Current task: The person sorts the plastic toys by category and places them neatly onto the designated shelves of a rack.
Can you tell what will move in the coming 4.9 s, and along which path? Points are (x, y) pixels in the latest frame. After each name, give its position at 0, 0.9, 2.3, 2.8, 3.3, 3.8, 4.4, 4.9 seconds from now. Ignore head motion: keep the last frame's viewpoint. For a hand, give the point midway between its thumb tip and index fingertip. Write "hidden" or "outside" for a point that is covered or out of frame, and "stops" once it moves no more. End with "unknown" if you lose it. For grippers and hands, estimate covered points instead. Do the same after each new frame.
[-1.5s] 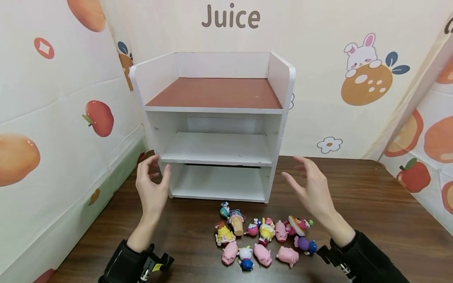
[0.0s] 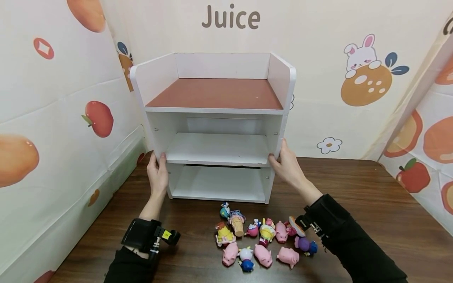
white three-tier shelf rack: (217, 128) (228, 130) (273, 128) stops
left hand: (161, 152) (169, 152) (209, 152) stops
right hand: (274, 146) (285, 148) (327, 150) (326, 152) (335, 160) (325, 187) (311, 209) (305, 220)

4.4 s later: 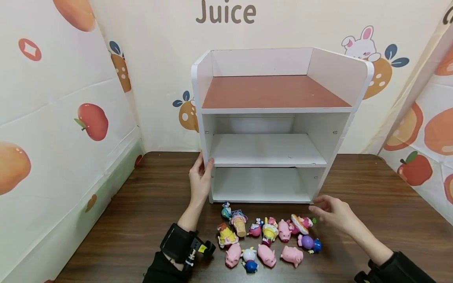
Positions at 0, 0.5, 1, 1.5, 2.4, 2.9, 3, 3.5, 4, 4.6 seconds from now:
pink bear figure in orange donut ring: (301, 225) (301, 225) (301, 224) (303, 220) (299, 219) (299, 220) (300, 218) (312, 202) (320, 177) (334, 128)
right hand: (313, 207) (307, 219) (305, 222) (307, 215) (298, 215) (299, 217) (300, 216) (310, 200) (319, 176) (336, 120)

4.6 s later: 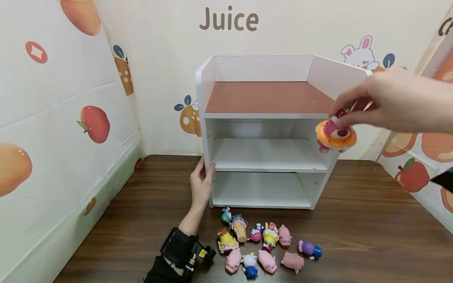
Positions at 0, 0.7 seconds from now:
pink bear figure in orange donut ring: (336, 133) (339, 92)
right hand: (338, 125) (345, 81)

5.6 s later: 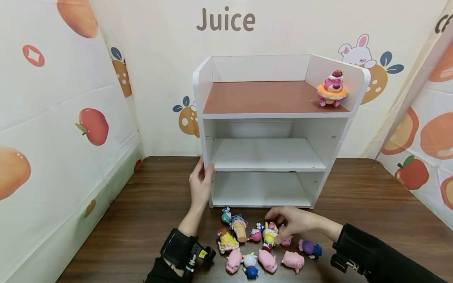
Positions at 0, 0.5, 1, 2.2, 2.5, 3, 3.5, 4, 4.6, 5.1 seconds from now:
pink bear figure in yellow sundae cup: (270, 235) (270, 235) (273, 228) (272, 223) (273, 223) (276, 220) (275, 219) (278, 210) (286, 191) (296, 168)
right hand: (272, 232) (272, 234) (276, 229) (276, 223) (275, 224) (273, 224) (274, 222) (277, 212) (286, 195) (300, 168)

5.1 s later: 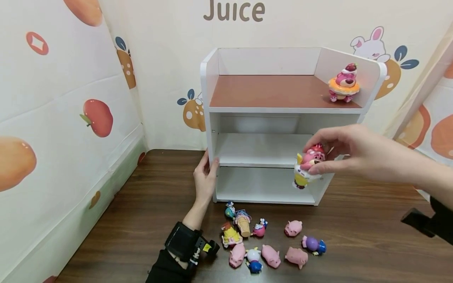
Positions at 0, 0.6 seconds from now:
pink bear figure in yellow sundae cup: (309, 166) (307, 115)
right hand: (310, 166) (311, 110)

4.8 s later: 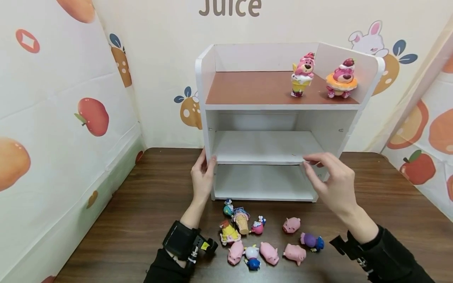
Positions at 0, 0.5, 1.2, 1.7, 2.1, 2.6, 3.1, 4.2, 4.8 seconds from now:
left hand: (210, 151) (210, 151) (211, 151) (210, 152) (203, 149) (234, 172) (250, 197) (247, 218) (249, 218)
right hand: (307, 161) (350, 148) (338, 145) (341, 149) stops

